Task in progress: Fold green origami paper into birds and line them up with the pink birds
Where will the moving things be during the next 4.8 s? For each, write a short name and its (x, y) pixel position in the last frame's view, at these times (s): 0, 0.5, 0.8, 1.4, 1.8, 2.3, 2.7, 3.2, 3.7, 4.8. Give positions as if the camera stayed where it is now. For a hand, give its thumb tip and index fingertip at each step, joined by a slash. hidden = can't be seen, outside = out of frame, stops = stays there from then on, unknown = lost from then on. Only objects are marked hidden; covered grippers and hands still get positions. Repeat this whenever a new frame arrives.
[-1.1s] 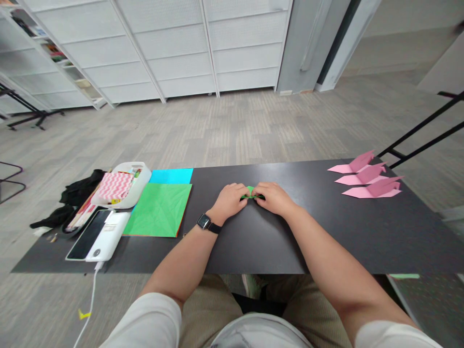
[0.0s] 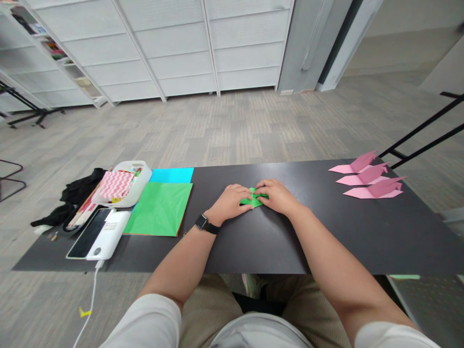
left hand: (252, 207)/(253, 202) (253, 205)/(253, 203) (251, 204)/(253, 203) (249, 200)/(252, 201) (247, 201)/(251, 199) stops
right hand: (260, 198)/(253, 196) (257, 198)/(251, 197) (255, 208)/(254, 204) (257, 201)/(257, 202) (259, 200)/(259, 199) (258, 200)/(257, 194) (266, 201)/(261, 182) (258, 199)/(253, 189) (258, 200)/(254, 189) (262, 191)/(257, 190)

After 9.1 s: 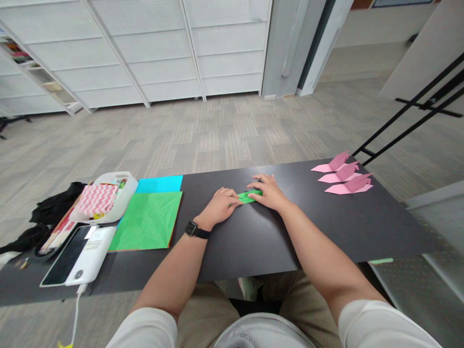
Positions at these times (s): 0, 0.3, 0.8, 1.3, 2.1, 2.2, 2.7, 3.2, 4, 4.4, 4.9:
folded green origami paper: (246, 197) (245, 197) (243, 198) (242, 199) (243, 199) (242, 199) (244, 197) (243, 197) (235, 185) (238, 192) (239, 192)
left hand: (238, 205)/(243, 206) (242, 202)/(243, 201) (236, 203)/(241, 196) (241, 206)/(244, 199) (240, 203)/(245, 200) (241, 204)/(245, 199) (240, 199)/(243, 200) (241, 200)/(242, 198) (231, 189)/(232, 191) (235, 194)/(236, 192) (236, 195)/(238, 192)
right hand: (250, 195)/(247, 189) (248, 199)/(244, 193) (249, 199)/(243, 194) (249, 199)/(243, 194) (247, 203)/(244, 201) (248, 202)/(244, 201) (246, 198)/(245, 195) (246, 198)/(246, 197) (240, 198)/(242, 191) (244, 196)/(240, 193) (246, 195)/(240, 194)

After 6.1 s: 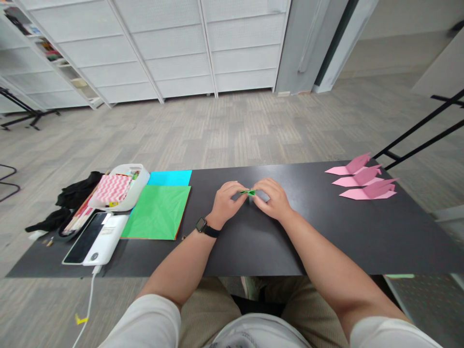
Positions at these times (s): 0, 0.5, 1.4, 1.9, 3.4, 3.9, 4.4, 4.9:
folded green origami paper: (250, 192) (250, 191) (252, 200) (253, 205) (249, 202) stops
left hand: (249, 193)/(248, 194) (251, 194)/(245, 198) (255, 201)/(243, 204) (256, 206)/(246, 207) (244, 198)/(246, 197) (246, 201)/(248, 200) stops
right hand: (254, 194)/(251, 193) (253, 193)/(254, 196) (255, 186)/(257, 191) (263, 178)/(263, 185) (254, 197)/(250, 195) (253, 199)/(249, 199) stops

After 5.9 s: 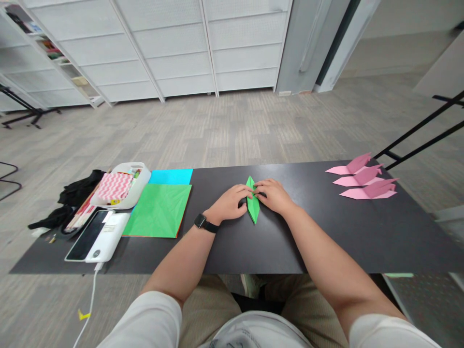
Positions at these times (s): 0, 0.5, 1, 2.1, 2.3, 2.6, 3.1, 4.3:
left hand: (245, 203)/(254, 200) (248, 204)/(253, 202) (250, 202)/(251, 198) (247, 200)/(247, 187) (248, 200)/(248, 191) stops
right hand: (257, 195)/(253, 196) (263, 194)/(252, 194) (256, 200)/(256, 200) (254, 198)/(258, 199) (255, 198)/(256, 190) (255, 197)/(253, 186) (254, 198)/(252, 192) (256, 199)/(252, 191)

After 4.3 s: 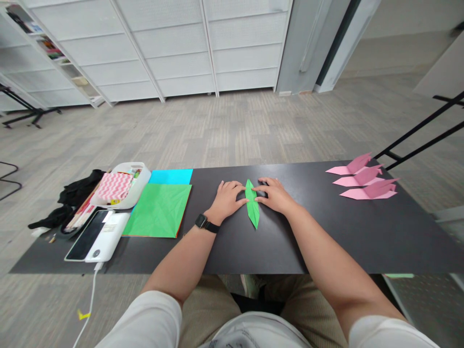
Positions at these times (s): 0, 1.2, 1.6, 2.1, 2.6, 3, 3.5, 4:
folded green origami paper: (252, 203) (254, 193) (252, 190) (251, 187) (251, 197) (252, 197) (251, 193) (250, 191)
left hand: (247, 200)/(247, 191) (247, 193)/(249, 194) (249, 194)/(248, 189) (247, 192)/(243, 181) (247, 189)/(245, 187) (246, 187)/(245, 187) (247, 189)/(245, 183) (249, 189)/(247, 191)
right hand: (256, 199)/(252, 191) (259, 190)/(253, 189) (257, 189)/(252, 189) (256, 191)/(254, 182) (256, 187)/(254, 186) (257, 185)/(253, 186) (255, 186)/(255, 188) (253, 192)/(250, 188)

